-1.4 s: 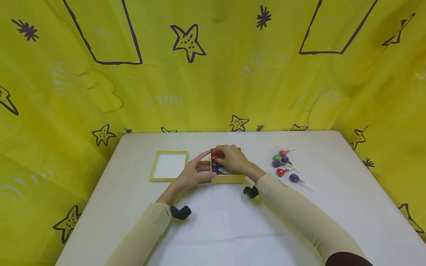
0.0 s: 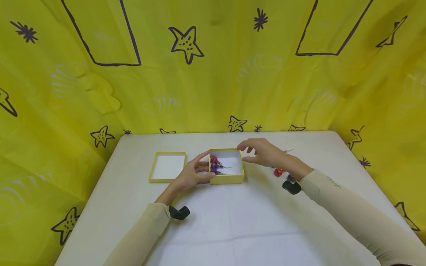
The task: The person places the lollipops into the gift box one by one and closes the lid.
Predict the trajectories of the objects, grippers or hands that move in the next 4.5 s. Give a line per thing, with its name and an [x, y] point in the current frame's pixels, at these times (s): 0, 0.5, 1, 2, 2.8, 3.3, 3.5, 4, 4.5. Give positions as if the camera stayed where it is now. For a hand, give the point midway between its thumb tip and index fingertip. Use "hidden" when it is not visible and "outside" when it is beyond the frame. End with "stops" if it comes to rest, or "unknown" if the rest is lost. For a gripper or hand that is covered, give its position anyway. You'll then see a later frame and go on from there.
purple lollipop: [291, 178] [291, 178] [291, 178] [292, 177] [292, 177] [291, 167] [286, 160] [267, 146] [245, 144]
right hand: [243, 155] [272, 165] [290, 173] [295, 180] [296, 179] [294, 169] [290, 162] [271, 148] [248, 146]

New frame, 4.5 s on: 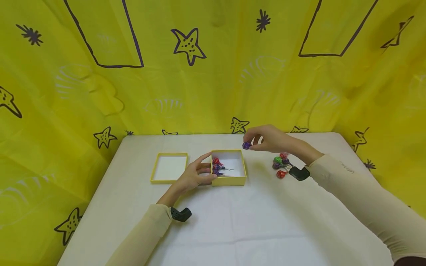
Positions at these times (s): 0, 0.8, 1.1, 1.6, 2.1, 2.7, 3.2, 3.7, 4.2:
purple lollipop: [247, 146] [222, 161] [218, 167] [216, 170] stops
right hand: [250, 147] [225, 163] [223, 168] [220, 172] [221, 175] [221, 175] [230, 165] [241, 158] [258, 162]

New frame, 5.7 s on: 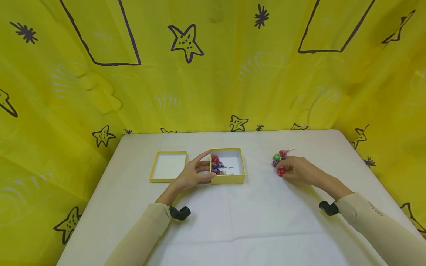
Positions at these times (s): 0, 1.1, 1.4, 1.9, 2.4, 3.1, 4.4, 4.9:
red lollipop: [281, 171] [281, 171] [279, 166] [270, 154] [255, 144] [238, 145] [216, 161] [215, 164]
right hand: [283, 174] [283, 173] [282, 168] [273, 156] [259, 146] [241, 147] [218, 164] [217, 167]

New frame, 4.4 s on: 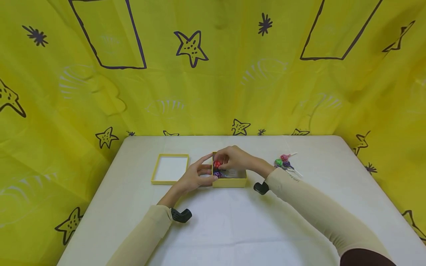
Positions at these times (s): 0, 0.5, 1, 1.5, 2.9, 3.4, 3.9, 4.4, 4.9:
right hand: [220, 167] [219, 170] [220, 170] [220, 170] [258, 157] [272, 160] [280, 167] stops

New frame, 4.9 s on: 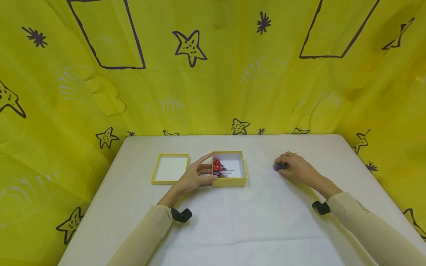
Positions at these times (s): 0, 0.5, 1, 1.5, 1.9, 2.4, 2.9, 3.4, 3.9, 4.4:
purple lollipop: [277, 167] [278, 166] [275, 161] [267, 155] [260, 150] [245, 147] [230, 149] [222, 156] [219, 159] [218, 160]
right hand: [281, 169] [281, 168] [278, 164] [271, 157] [263, 152] [248, 149] [233, 151] [225, 158] [220, 162] [219, 162]

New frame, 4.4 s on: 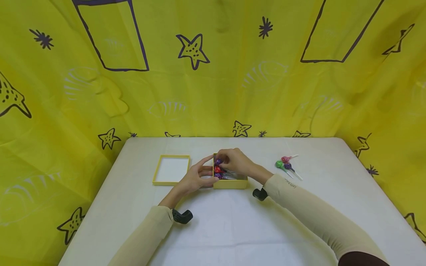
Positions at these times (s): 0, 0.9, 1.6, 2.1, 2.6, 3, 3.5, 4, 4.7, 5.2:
right hand: [220, 164] [220, 164] [221, 164] [228, 161] [241, 154] [249, 152] [256, 153] [269, 155] [286, 157] [289, 161]

